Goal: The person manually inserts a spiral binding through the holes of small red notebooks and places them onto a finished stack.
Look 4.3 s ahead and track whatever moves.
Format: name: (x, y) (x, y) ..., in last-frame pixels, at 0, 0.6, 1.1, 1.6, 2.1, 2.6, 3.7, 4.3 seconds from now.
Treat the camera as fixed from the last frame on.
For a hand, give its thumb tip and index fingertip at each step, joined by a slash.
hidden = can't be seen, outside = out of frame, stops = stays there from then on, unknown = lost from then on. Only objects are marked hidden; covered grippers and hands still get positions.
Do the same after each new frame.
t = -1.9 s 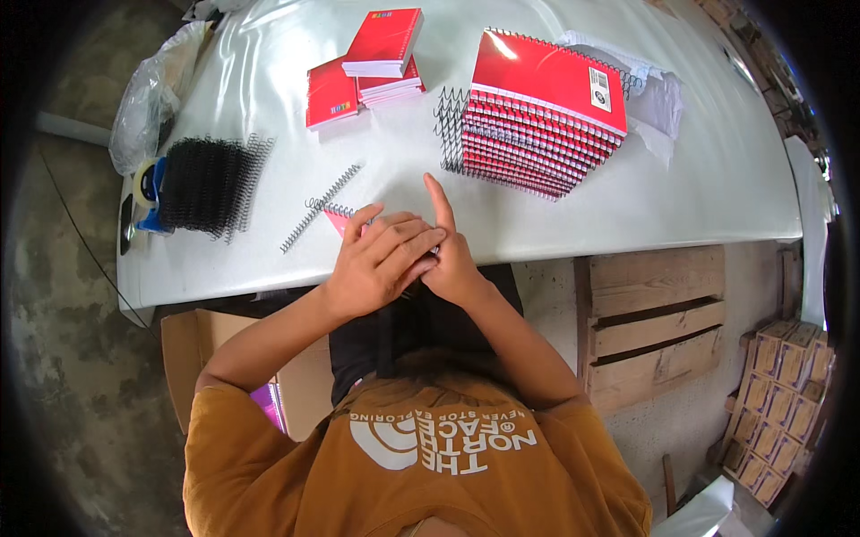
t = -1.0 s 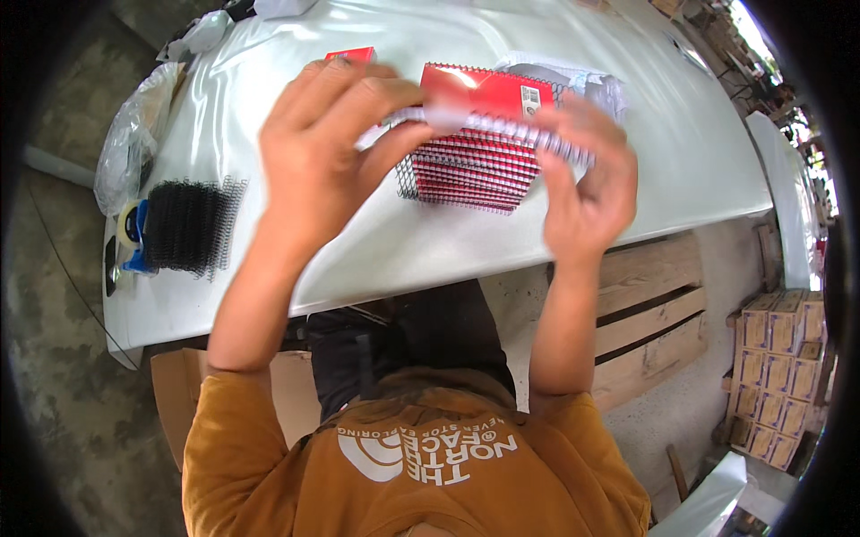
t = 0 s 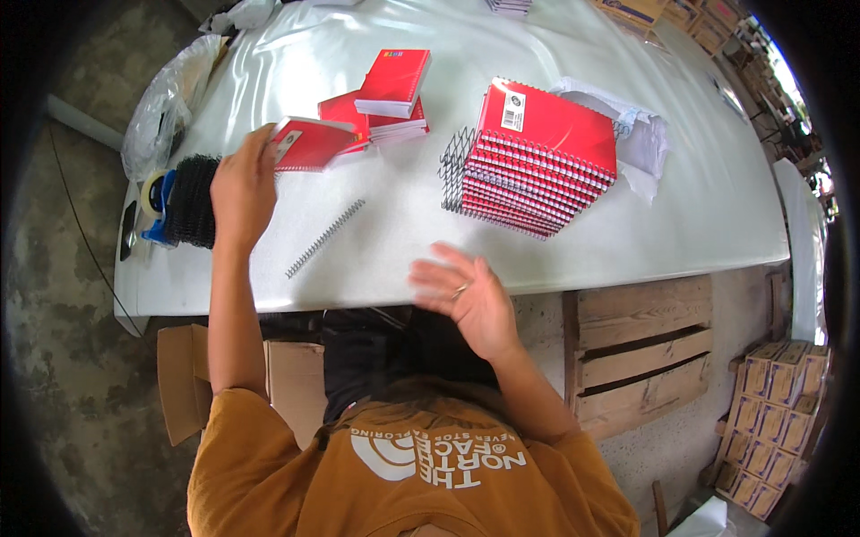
small red notebook: (309, 144) (436, 250) (431, 240) (429, 250) (392, 291) (393, 295) (385, 263) (494, 215)
black spiral coil: (325, 238) (318, 220) (348, 232) (358, 229) (315, 250) (328, 259) (360, 249) (503, 183)
left hand: (268, 146)/(273, 128) (288, 256)/(281, 244) (369, 223)/(363, 236) (363, 252)/(373, 223) (363, 271)/(296, 216) (399, 342)/(373, 276) (417, 292)/(426, 268) (451, 197)/(416, 88)
right hand: (469, 263)/(436, 249) (451, 244)/(446, 224) (445, 247)/(437, 229) (440, 257)/(429, 238) (404, 296)/(384, 278) (403, 297)/(386, 270) (391, 282)/(424, 211) (525, 242)/(563, 208)

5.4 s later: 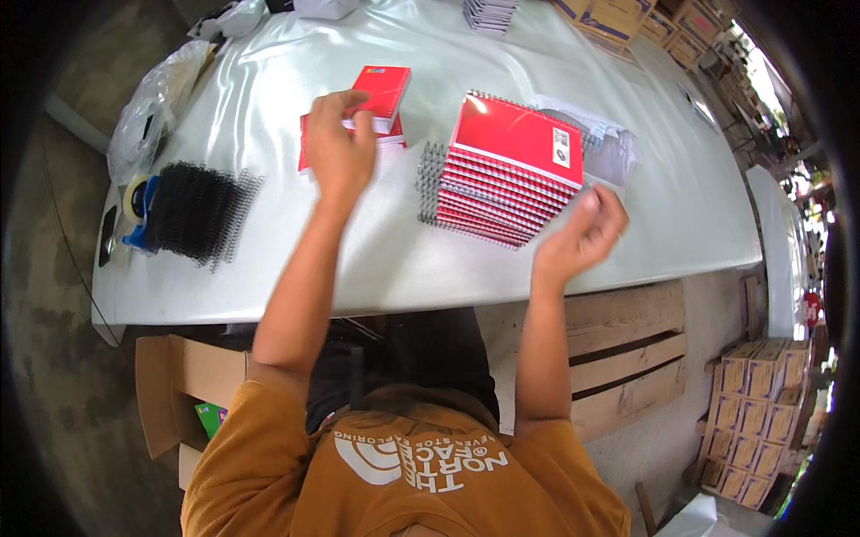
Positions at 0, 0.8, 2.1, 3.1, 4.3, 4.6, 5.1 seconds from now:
small red notebook: (310, 140) (321, 230) (389, 258) (389, 256) (365, 291) (370, 298) (354, 294)
black spiral coil: hidden hidden hidden (292, 244) (307, 258) (311, 266) (319, 270)
left hand: (359, 111)/(360, 95) (309, 219)/(300, 188) (198, 216)/(201, 208) (324, 215)/(308, 243) (374, 372)/(359, 302) (376, 374)/(366, 301) (386, 326)/(344, 241)
right hand: (590, 195)/(595, 186) (393, 297)/(380, 300) (402, 265)/(391, 246) (401, 265)/(390, 243) (375, 299)/(358, 277) (372, 300)/(365, 261) (355, 306)/(359, 258)

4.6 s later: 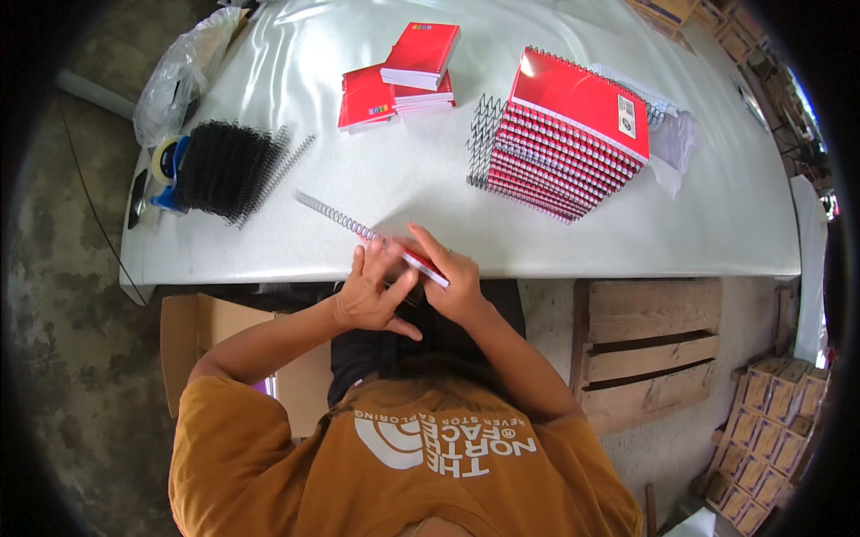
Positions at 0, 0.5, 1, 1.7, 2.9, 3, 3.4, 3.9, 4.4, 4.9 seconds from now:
small red notebook: (414, 262) (396, 257) (399, 233) (565, 148) (587, 97) stops
small red notebook: (365, 95) (365, 95) (365, 95) hidden (408, 266) (419, 305) (447, 226) (450, 212) (444, 218) (444, 215)
black spiral coil: (352, 224) (361, 229) (381, 222) (565, 143) (574, 122) stops
black spiral coil: (279, 176) (279, 176) (279, 176) (279, 176) (279, 176) (279, 176) (293, 174) (299, 197) (355, 180) (361, 193)
left hand: (412, 343)/(408, 265) (427, 293)/(389, 199) (432, 260)/(436, 241) (497, 129)/(499, 91) (373, 318)/(394, 290) (368, 338)/(399, 319) (277, 203)/(269, 192) (302, 163)/(322, 174) (379, 183)/(368, 185) (381, 172)/(380, 187)
right hand: (415, 264)/(411, 222) (396, 270)/(404, 218) (408, 252)/(443, 184) (611, 193)/(631, 171) (470, 250)/(398, 275) (474, 237)/(398, 267) (453, 235)/(446, 215) (462, 222)/(455, 200) stops

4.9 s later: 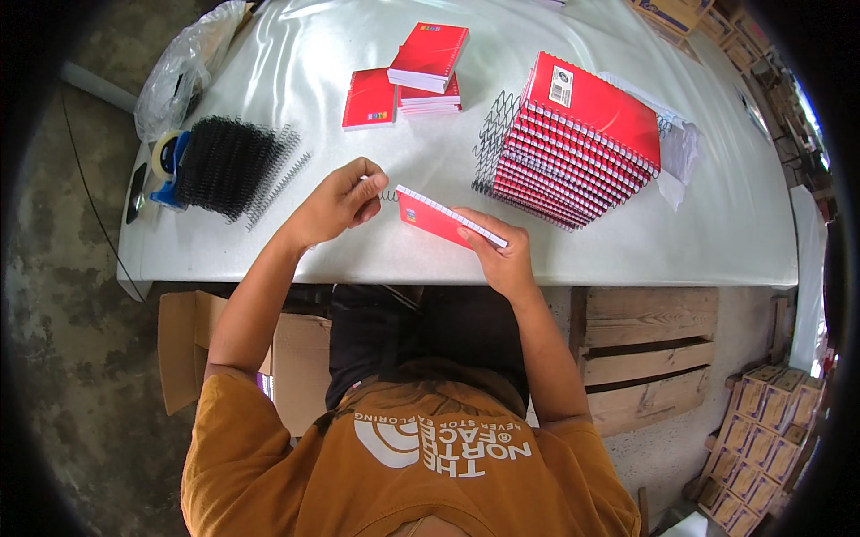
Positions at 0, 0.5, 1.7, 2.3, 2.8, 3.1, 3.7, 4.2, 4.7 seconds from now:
small red notebook: (447, 220) (448, 224) (420, 260) (429, 242) (425, 250) (410, 274) (400, 269) (406, 240) (406, 251)
black spiral coil: (365, 196) (362, 195) (342, 222) (360, 212) (352, 215) (339, 240) (349, 233) (380, 229) (378, 244)
left hand: (386, 176)/(384, 191) (387, 204)/(384, 193) (415, 266)/(365, 177) (395, 125)/(383, 119) (407, 249)/(351, 168) (407, 286)/(354, 199) (411, 307)/(407, 245) (431, 267)/(448, 241) (428, 264)/(443, 226)
right hand: (462, 232)/(455, 211) (463, 235)/(453, 214) (436, 261)/(420, 239) (434, 256)/(428, 233) (444, 255)/(433, 230) (429, 270)/(416, 246) (403, 270)/(397, 242) (412, 256)/(411, 235) (420, 260)/(419, 239)

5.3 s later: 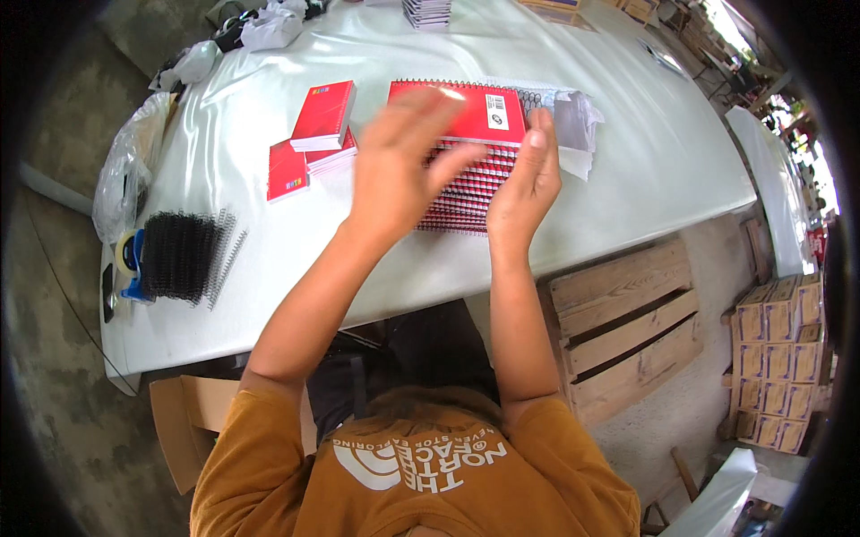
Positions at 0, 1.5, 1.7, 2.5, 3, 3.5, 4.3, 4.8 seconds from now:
small red notebook: (286, 169) (343, 270) (354, 267) (361, 262) (362, 255) (367, 250) (370, 249) (368, 257)
black spiral coil: (226, 267) (226, 267) (226, 267) (225, 261) (260, 274) (335, 299) (372, 313) (293, 266)
left hand: (450, 125)/(437, 100) (306, 282)/(303, 267) (293, 282)/(286, 261) (201, 298)/(208, 299) (218, 235)/(231, 226) (316, 239)/(289, 222) (374, 330)/(374, 311) (299, 250)/(301, 274)
right hand: (534, 127)/(537, 110) (382, 277)/(384, 250) (371, 274)/(360, 254) (374, 267)/(361, 252) (373, 262)/(363, 242) (381, 256)/(371, 232) (381, 255)/(370, 233) (380, 263)/(370, 245)

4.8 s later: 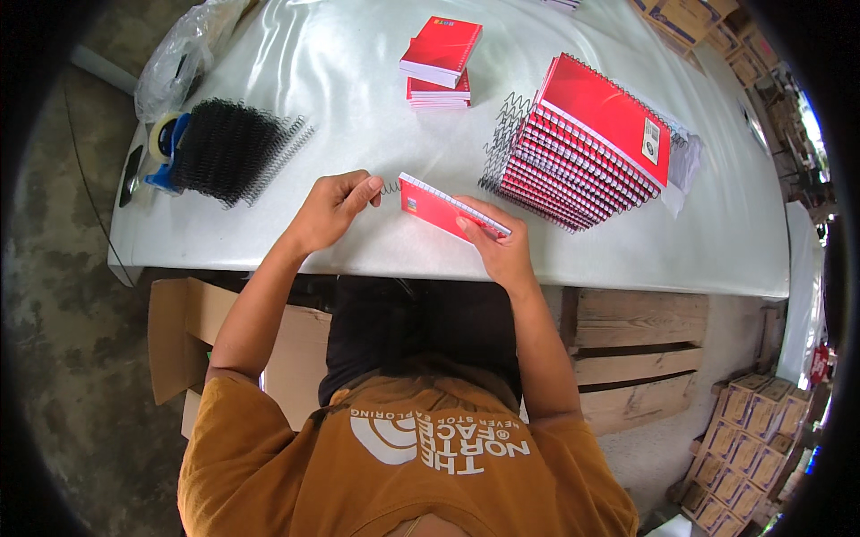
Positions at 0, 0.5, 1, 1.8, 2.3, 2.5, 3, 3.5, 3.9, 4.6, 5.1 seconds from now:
small red notebook: (450, 211) (446, 217) (411, 251) (409, 253) (413, 235) (429, 219) (414, 242) (412, 256) (400, 255) (413, 239) (656, 115)
black spiral coil: (365, 193) (354, 168) (320, 210) (345, 213) (342, 210) (350, 179) (336, 188) (356, 218) (358, 226) (382, 228) (643, 132)
left hand: (380, 178)/(369, 205) (385, 196)/(385, 182) (402, 260)/(347, 174) (405, 276)/(369, 208) (401, 73)/(383, 66) (426, 158)/(393, 165) (397, 268)/(359, 179) (417, 308)/(396, 240) (422, 293)/(396, 211) (429, 258)/(443, 244) (567, 104)/(598, 73)
right hand: (463, 221)/(457, 199) (456, 228)/(449, 205) (428, 255)/(416, 232) (415, 260)/(406, 234) (410, 249)/(398, 225) (440, 224)/(435, 203) (424, 249)/(412, 222) (416, 255)/(404, 229) (403, 261)/(398, 225) (415, 250)/(427, 205) (683, 189)/(697, 161)

